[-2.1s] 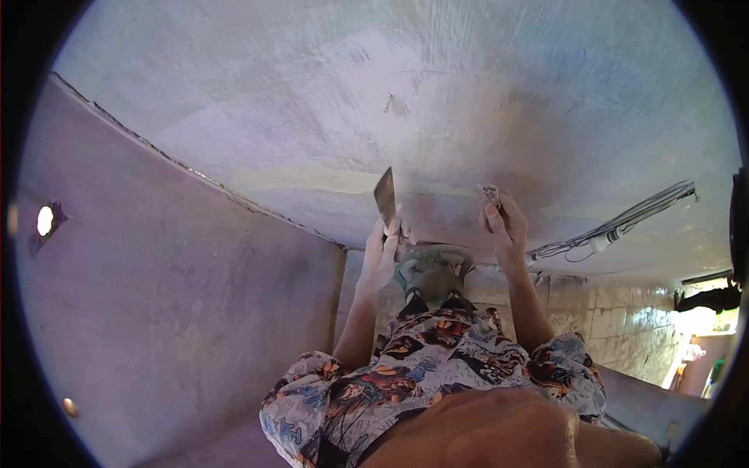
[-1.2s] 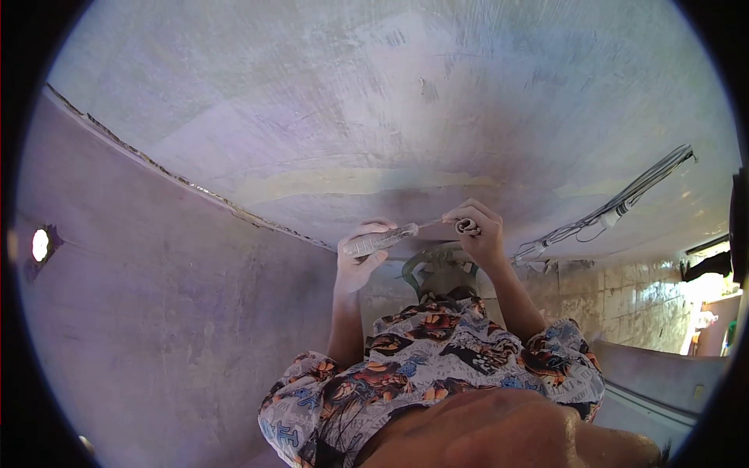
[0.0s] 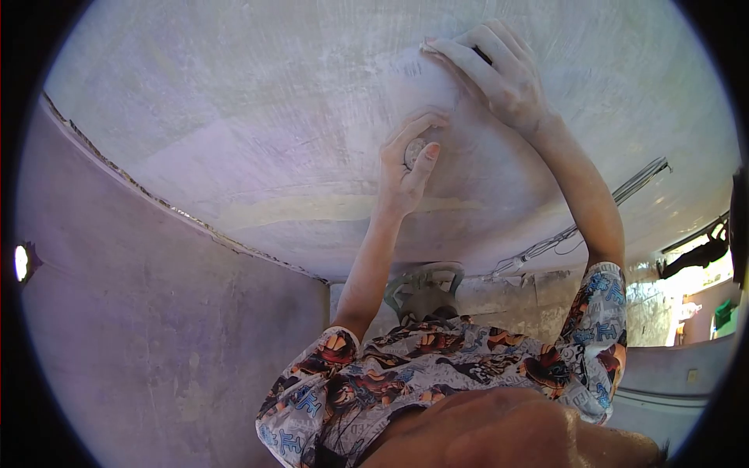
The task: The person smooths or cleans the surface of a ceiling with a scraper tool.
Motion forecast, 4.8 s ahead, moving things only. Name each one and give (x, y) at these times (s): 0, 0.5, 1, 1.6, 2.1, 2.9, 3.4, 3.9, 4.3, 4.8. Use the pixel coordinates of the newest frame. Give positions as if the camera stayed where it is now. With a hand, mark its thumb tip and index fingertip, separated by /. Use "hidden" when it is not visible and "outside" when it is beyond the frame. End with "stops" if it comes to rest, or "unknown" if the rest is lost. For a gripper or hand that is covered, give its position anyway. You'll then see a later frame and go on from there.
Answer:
metal scraper with plaster-covered handle: (414, 154) (425, 169) (440, 174) (436, 176) (428, 181) (417, 175) (422, 174) (414, 172) stops
folded piece of sandpaper: (468, 54) (484, 75) (464, 59) (503, 78) (442, 62) (487, 84) (488, 70) (489, 74) (490, 76) (459, 67)
left hand: (439, 143)/(439, 121) (449, 159)/(451, 131) (466, 170)/(464, 134) (465, 170)/(465, 147) (456, 175)/(455, 147) (454, 164)/(451, 138) (452, 164)/(450, 146) (440, 162)/(444, 137) stops
right hand: (458, 70)/(438, 46) (490, 92)/(478, 65) (470, 84)/(458, 59) (508, 102)/(505, 83) (460, 99)/(446, 72) (492, 106)/(487, 92) (494, 93)/(470, 53) (479, 89)/(472, 67) (484, 99)/(479, 78) (464, 94)/(457, 79)

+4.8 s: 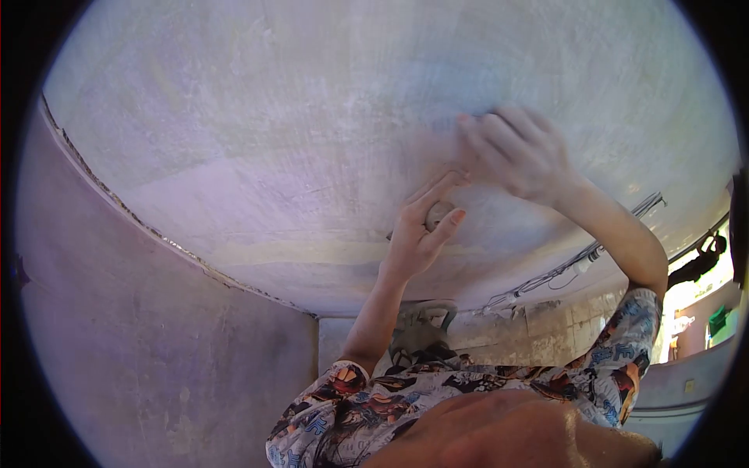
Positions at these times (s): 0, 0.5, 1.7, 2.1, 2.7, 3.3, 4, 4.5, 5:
metal scraper with plaster-covered handle: (437, 216) (433, 216) (434, 216) (426, 215) (427, 216) (418, 215) (480, 245) (529, 235) (524, 250)
folded piece of sandpaper: (477, 121) (474, 122) hidden (435, 103) (470, 110) (458, 131) (477, 279) (528, 258) (526, 273)
left hand: (463, 208)/(461, 185) (464, 210)/(462, 185) (459, 209)/(453, 179) (453, 206)/(445, 176) (453, 208)/(448, 178) (438, 205)/(436, 171) (495, 253)/(485, 232) outside (363, 60)/(348, 12)
right hand: (482, 146)/(477, 133) (481, 145)/(481, 137) (449, 135)/(452, 133) (438, 134)/(440, 126) (473, 129)/(470, 123) (457, 162)/(453, 149) (461, 294)/(456, 284) (523, 261)/(519, 259) (520, 279)/(515, 271)

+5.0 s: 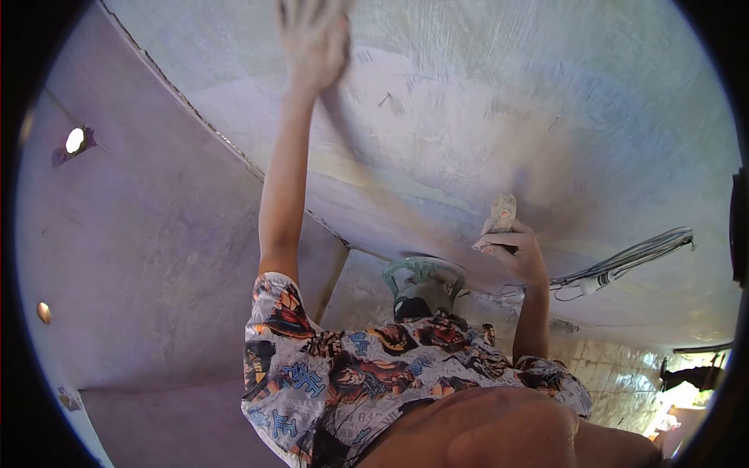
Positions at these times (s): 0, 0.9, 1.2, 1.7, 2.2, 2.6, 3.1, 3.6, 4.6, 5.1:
metal scraper with plaster-covered handle: (500, 222) (441, 250) (453, 250) (482, 244) (485, 232) (415, 243) (367, 175) (390, 144) (408, 148) (407, 150)
folded piece of sandpaper: (494, 247) (428, 259) (435, 250) (456, 253) (470, 251) (438, 280) (467, 127) (456, 100) (471, 93) (462, 88)
left hand: (327, 9)/outside (428, 259)/(428, 252) (440, 260)/(431, 237) (456, 262)/(453, 243) (442, 255)/(438, 225) (429, 253)/(442, 249) (380, 176)/(375, 184) (418, 140)/(415, 103) (432, 149)/(433, 123) (430, 150)/(432, 126)
right hand: (485, 250)/(482, 239) (437, 260)/(431, 249) (442, 261)/(439, 250) (457, 254)/(459, 243) (460, 250)/(463, 241) (432, 291)/(425, 282) (452, 127)/(450, 112) (441, 84)/(438, 78) (475, 100)/(463, 82) (462, 100)/(451, 81)

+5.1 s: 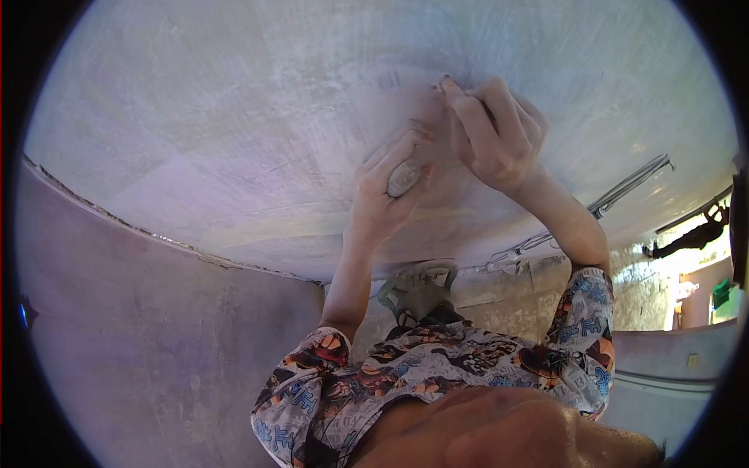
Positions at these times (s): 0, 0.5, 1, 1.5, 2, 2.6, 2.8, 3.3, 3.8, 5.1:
metal scraper with plaster-covered handle: (404, 178) (402, 177) (400, 177) (404, 177) (404, 174) (407, 176) (404, 175) (401, 171) (363, 220) (440, 218)
folded piece of sandpaper: (461, 94) (466, 106) (449, 80) (462, 85) (463, 98) (458, 100) (456, 97) (435, 77) (484, 202) (448, 248)
left hand: (427, 168)/(425, 142) (425, 167)/(422, 140) (423, 168)/(423, 142) (426, 169)/(426, 142) (424, 166)/(424, 140) (428, 166)/(425, 138) (427, 165)/(425, 137) (423, 165)/(424, 134) (384, 197)/(383, 188) (387, 131)/(297, 94)
right hand: (461, 107)/(451, 89) (467, 113)/(461, 98) (455, 93)/(445, 78) (463, 97)/(451, 80) (464, 104)/(454, 90) (464, 101)/(451, 87) (460, 107)/(448, 93) (446, 96)/(425, 71) (466, 194)/(465, 189) (456, 243)/(439, 241)

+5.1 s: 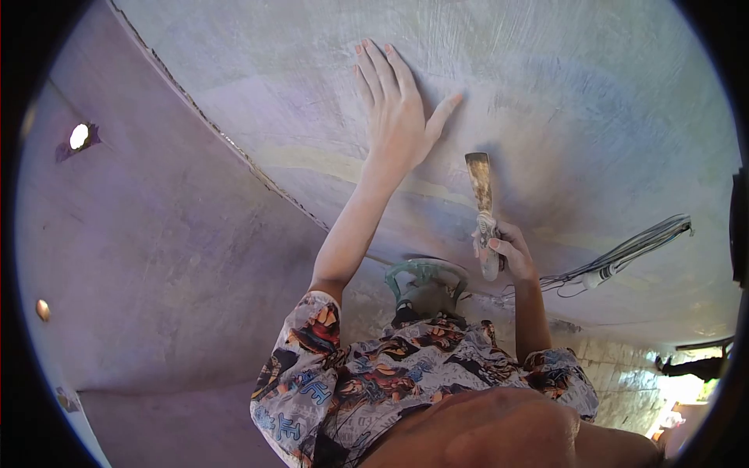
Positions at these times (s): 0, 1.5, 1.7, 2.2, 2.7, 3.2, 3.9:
metal scraper with plaster-covered handle: (485, 212) (468, 217) (469, 222) (459, 220) (493, 203) (517, 210) (515, 156)
folded piece of sandpaper: (481, 242) (448, 254) (440, 260) (418, 251) (378, 185) (398, 145) (418, 102)
left hand: (465, 109)/(400, 49) (444, 268)/(446, 246) (439, 267)/(443, 250) (421, 260)/(424, 242) (367, 183)/(383, 174) (399, 147)/(403, 126) (405, 89)/(430, 82)
right hand: (490, 241)/(476, 234) (458, 245)/(447, 239) (461, 246)/(450, 240) (448, 252)/(455, 235) (486, 229)/(487, 215) (515, 197)/(526, 169) (488, 147)/(493, 115)

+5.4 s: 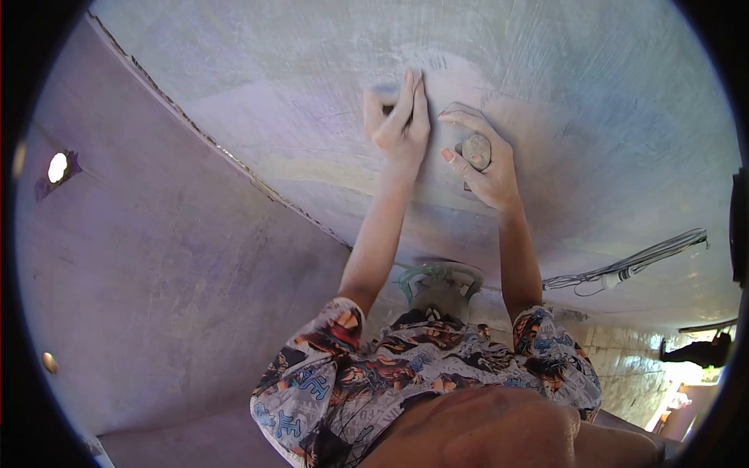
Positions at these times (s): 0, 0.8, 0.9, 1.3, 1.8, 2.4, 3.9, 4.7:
metal scraper with plaster-covered handle: (475, 154) (481, 163) (483, 162) (482, 158) (483, 162) (483, 164) (497, 181) (526, 203)
folded piece of sandpaper: (396, 105) (391, 108) (361, 26) (366, 66) (363, 52) (396, 98) (448, 75) (439, 97)
left hand: (415, 85)/(411, 70) (414, 88)/(407, 71) (397, 8)/outside (392, 40)/(382, 20) (391, 30)/(382, 7) (419, 89)/(416, 69) (448, 66)/(497, 63) (427, 98)/(474, 90)
right hand: (445, 154)/(447, 120) (451, 161)/(451, 127) (451, 161)/(452, 127) (451, 161)/(449, 127) (451, 166)/(449, 131) (452, 165)/(450, 132) (468, 173)/(474, 129) (497, 209)/(489, 179)

